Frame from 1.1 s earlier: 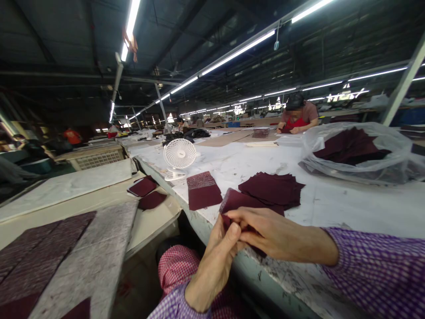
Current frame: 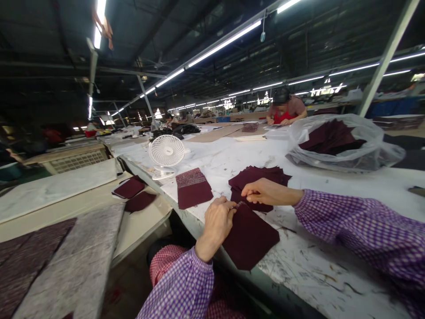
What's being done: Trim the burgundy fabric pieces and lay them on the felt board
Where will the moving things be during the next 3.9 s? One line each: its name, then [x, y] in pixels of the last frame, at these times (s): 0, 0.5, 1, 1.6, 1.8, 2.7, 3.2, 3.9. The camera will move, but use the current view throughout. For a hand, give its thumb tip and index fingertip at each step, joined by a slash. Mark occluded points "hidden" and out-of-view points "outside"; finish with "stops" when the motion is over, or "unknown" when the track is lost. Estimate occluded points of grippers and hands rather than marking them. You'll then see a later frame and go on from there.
left hand: [233, 209]/[237, 208] [233, 209]/[239, 207] [233, 210]/[239, 209] [236, 209]/[240, 213] [236, 209]/[240, 213] [224, 216]/[228, 219] [216, 220]/[220, 222] [218, 229]/[222, 222]
right hand: [248, 199]/[243, 200] [245, 200]/[242, 204] [243, 203]/[244, 206] [251, 204]/[243, 207] [251, 200]/[241, 205] [249, 210]/[232, 214] [247, 214]/[223, 218] [242, 216]/[224, 216]

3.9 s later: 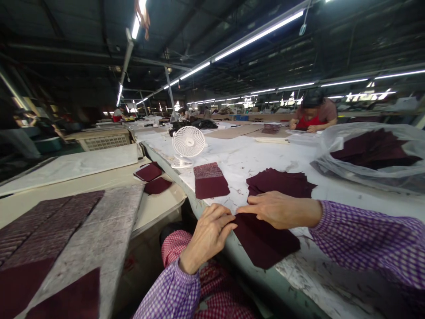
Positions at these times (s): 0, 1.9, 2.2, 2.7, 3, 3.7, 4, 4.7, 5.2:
burgundy fabric piece: [265, 237] [277, 187] stops
burgundy fabric piece: [211, 185] [208, 180] [164, 177] [228, 201] [261, 230] [267, 234] stops
left hand: [236, 224]/[239, 218] [200, 179]/[203, 181] [160, 176]/[161, 173] [232, 211]/[236, 217] [250, 219]/[253, 223] [250, 206]/[256, 208] [250, 206]/[256, 208] [250, 208]/[257, 210] [241, 211]/[245, 214]
right hand: [259, 216]/[240, 213] [217, 185]/[214, 184] [216, 186]/[214, 181] [236, 182]/[233, 188] [259, 213]/[243, 194] [270, 199]/[264, 203] [267, 204]/[265, 206] [277, 201]/[264, 201] [270, 212]/[254, 213]

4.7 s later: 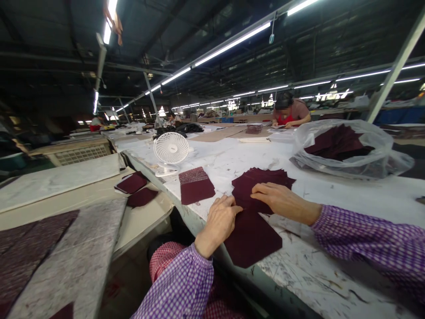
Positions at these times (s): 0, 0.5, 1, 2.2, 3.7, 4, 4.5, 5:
burgundy fabric piece: [250, 236] [249, 236] [247, 237] [247, 189] [257, 185] stops
burgundy fabric piece: [197, 190] [197, 190] [197, 190] [197, 190] [135, 186] [208, 211] [250, 237] [249, 237]
left hand: [236, 210]/[243, 211] [227, 214]/[231, 217] [220, 216]/[224, 219] [208, 196]/[209, 198] [145, 185]/[142, 187] [209, 208]/[209, 212] [214, 193]/[219, 195] [235, 211]/[242, 211]
right hand: [260, 199]/[249, 201] [255, 211]/[240, 214] [251, 214]/[226, 215] [254, 175]/[249, 175] [200, 188]/[199, 183] [211, 183]/[211, 191] [247, 214]/[230, 197] [254, 199]/[249, 201]

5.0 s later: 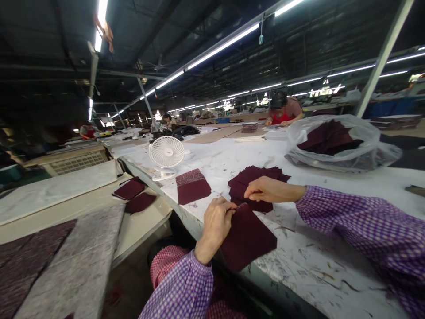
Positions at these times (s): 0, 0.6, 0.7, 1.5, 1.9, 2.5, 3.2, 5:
burgundy fabric piece: [246, 236] [246, 238] [246, 236] [246, 237] [247, 235] [245, 236] [243, 238] [250, 184]
burgundy fabric piece: [194, 190] [194, 190] [194, 190] [194, 190] [194, 190] [194, 190] [194, 190] [133, 193]
left hand: [232, 211]/[239, 210] [230, 209]/[240, 211] [230, 210]/[241, 211] [229, 212]/[241, 210] [230, 212]/[240, 213] [221, 216]/[225, 220] [200, 212]/[204, 214] [136, 194]/[133, 196]
right hand: [250, 198]/[246, 200] [247, 204]/[248, 208] [247, 205]/[248, 209] [246, 205]/[246, 207] [254, 201]/[245, 203] [251, 210]/[233, 214] [233, 212]/[214, 218] [197, 188]/[197, 185]

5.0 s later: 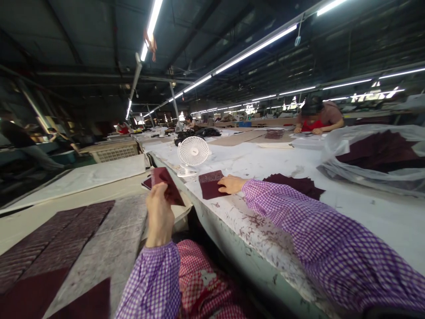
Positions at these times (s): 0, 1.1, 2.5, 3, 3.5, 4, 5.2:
burgundy fabric piece: [166, 185] [266, 245] [268, 246] [267, 246] [267, 248] [264, 243] [277, 193]
left hand: [168, 186]/[166, 187] [255, 213]/[262, 215] [251, 218]/[256, 218] [239, 220]/[244, 224] [233, 224]/[235, 228] [226, 201]/[224, 195] [215, 189]/[216, 189]
right hand: [218, 189]/[219, 186] [272, 208]/[266, 208] [270, 218]/[258, 217] [275, 220]/[252, 219] [259, 220]/[237, 222] [255, 220]/[257, 219] [222, 182]/[226, 186]

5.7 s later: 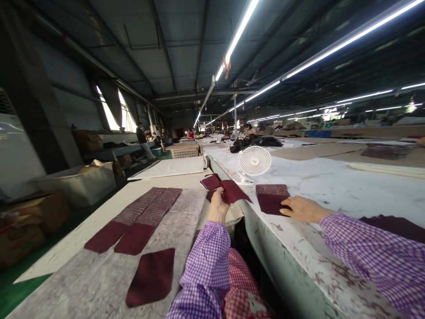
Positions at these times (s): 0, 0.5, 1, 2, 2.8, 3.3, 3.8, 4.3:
burgundy fabric piece: [232, 191] [262, 223] [357, 295] outside [371, 318] outside outside [370, 318]
left hand: [223, 186]/[225, 185] [264, 213]/[262, 215] [363, 305]/outside [348, 267]/[365, 278] [343, 262]/[365, 277] [323, 257]/[332, 268] [319, 258]/[320, 262] [305, 254]/[308, 262]
right hand: [281, 209]/[281, 205] [285, 201]/[283, 204] [366, 286]/[329, 240] [383, 272]/[375, 274] [403, 281]/[385, 280] [385, 282]/[351, 272] [396, 292]/[331, 265] [369, 279]/[314, 258]

